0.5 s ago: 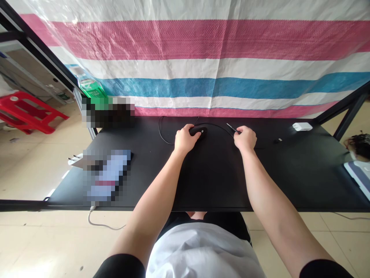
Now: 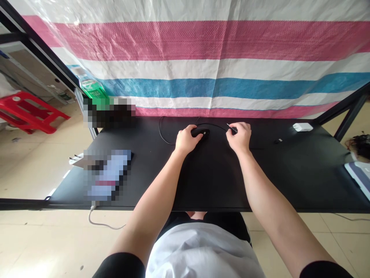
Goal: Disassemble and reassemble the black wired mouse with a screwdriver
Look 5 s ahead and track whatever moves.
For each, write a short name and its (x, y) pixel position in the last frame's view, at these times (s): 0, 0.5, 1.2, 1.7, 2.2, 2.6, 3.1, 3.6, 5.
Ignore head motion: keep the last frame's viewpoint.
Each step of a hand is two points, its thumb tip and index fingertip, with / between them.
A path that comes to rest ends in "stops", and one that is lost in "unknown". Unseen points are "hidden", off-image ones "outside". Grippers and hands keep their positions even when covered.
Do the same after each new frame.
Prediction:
black mouse top shell: (198, 133) (202, 135) (203, 135) (203, 135) (203, 135) (203, 135) (199, 133) (203, 135) (209, 141)
wired mouse base with orange circuit board: (199, 134) (204, 136) (204, 136) (204, 136) (204, 135) (204, 136) (200, 133) (204, 136) (209, 144)
left hand: (201, 134)/(196, 127) (204, 136)/(201, 129) (205, 137)/(202, 129) (205, 138)/(202, 129) (205, 137)/(202, 129) (205, 138)/(202, 129) (200, 134)/(196, 127) (200, 137)/(200, 128) (204, 151)/(208, 132)
right hand: (230, 131)/(228, 128) (215, 136)/(213, 135) (213, 136)/(213, 136) (213, 136)/(212, 138) (214, 137)/(212, 137) (215, 137)/(213, 139) (219, 136)/(219, 138) (222, 135)/(220, 136) (208, 149)/(206, 135)

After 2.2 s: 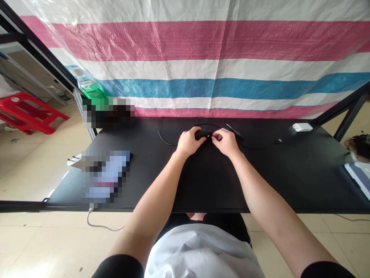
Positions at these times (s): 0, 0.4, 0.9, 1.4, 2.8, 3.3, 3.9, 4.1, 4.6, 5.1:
black mouse top shell: (202, 135) (203, 135) (198, 133) (202, 136) (209, 141) stops
wired mouse base with orange circuit board: (203, 136) (204, 136) (200, 134) (203, 136) (209, 144) stops
left hand: (204, 138)/(202, 129) (205, 138)/(202, 129) (200, 135)/(195, 127) (199, 137)/(200, 129) (204, 151)/(207, 133) stops
right hand: (213, 137)/(212, 138) (214, 138)/(212, 140) (219, 137)/(218, 138) (222, 135)/(220, 137) (207, 149)/(206, 136) (206, 151)/(204, 138) stops

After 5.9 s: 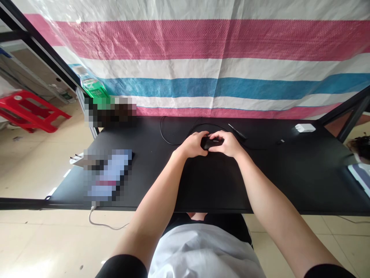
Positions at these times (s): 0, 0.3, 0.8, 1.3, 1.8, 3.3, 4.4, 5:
black mouse top shell: (212, 142) (212, 141) (211, 136) (209, 130) (208, 129) (209, 125) (211, 130) (199, 119)
left hand: (206, 153)/(209, 133) (206, 153)/(209, 133) (207, 144)/(208, 127) (200, 127)/(198, 125) (198, 126)/(196, 126) (202, 129)/(196, 119) (202, 133)/(199, 131) (196, 126)/(192, 125)
right hand: (209, 149)/(209, 140) (209, 147)/(210, 139) (212, 140)/(213, 133) (220, 128)/(217, 130) (222, 126)/(225, 135) (220, 129)/(222, 120) (225, 125)/(222, 123) (223, 127)/(221, 121)

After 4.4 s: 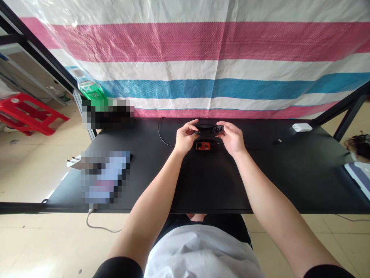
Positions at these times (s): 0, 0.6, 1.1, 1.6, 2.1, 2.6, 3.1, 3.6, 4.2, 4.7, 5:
black mouse top shell: (208, 130) (197, 120) (179, 125) (177, 122) stops
wired mouse base with orange circuit board: (205, 146) (205, 146) (205, 146) (205, 146) (206, 140) (212, 129) (208, 132) (200, 134) (204, 139) (206, 143) (206, 144)
left hand: (200, 134)/(196, 132) (194, 127)/(190, 126) (178, 133)/(182, 130) (179, 133)/(178, 129) (182, 129)/(179, 122) (205, 131)/(204, 136) (205, 133)/(206, 131) (202, 133)/(199, 126) (206, 137)/(206, 132) (210, 143)/(210, 138) (211, 144)/(210, 138)
right hand: (222, 126)/(219, 123) (221, 128)/(218, 121) (210, 137)/(210, 131) (205, 155)/(202, 138) (207, 148)/(204, 131) (208, 137)/(216, 121) (202, 143)/(210, 123) (205, 143)/(204, 131) (212, 129)/(210, 131) (211, 131)/(212, 133) (211, 132)/(212, 135)

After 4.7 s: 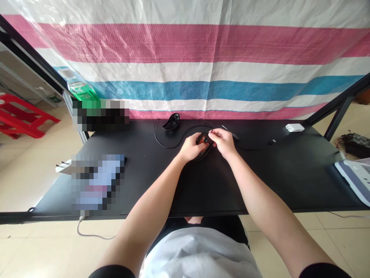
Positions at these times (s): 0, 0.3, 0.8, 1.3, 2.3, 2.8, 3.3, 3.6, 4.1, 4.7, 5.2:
wired mouse base with orange circuit board: (202, 145) (202, 146) (202, 146) (201, 146) (193, 137) (192, 136) (193, 135) (196, 135) (201, 134) (201, 134) (205, 137)
left hand: (207, 144)/(206, 139) (207, 145)/(206, 140) (207, 145)/(205, 142) (207, 144)/(206, 140) (196, 134)/(193, 131) (194, 134)/(191, 131) (193, 133)/(190, 130) (195, 133)/(191, 129) (199, 135)/(195, 129) (200, 137)/(194, 125) (206, 146)/(203, 129)
right hand: (207, 133)/(208, 135) (207, 133)/(208, 137) (207, 134)/(208, 137) (208, 133)/(207, 136) (208, 133)/(210, 136) (206, 136)/(209, 137) (206, 132)/(208, 136) (202, 139)/(202, 135) (209, 132)/(207, 131) (207, 136)/(206, 130) (205, 138)/(203, 135)

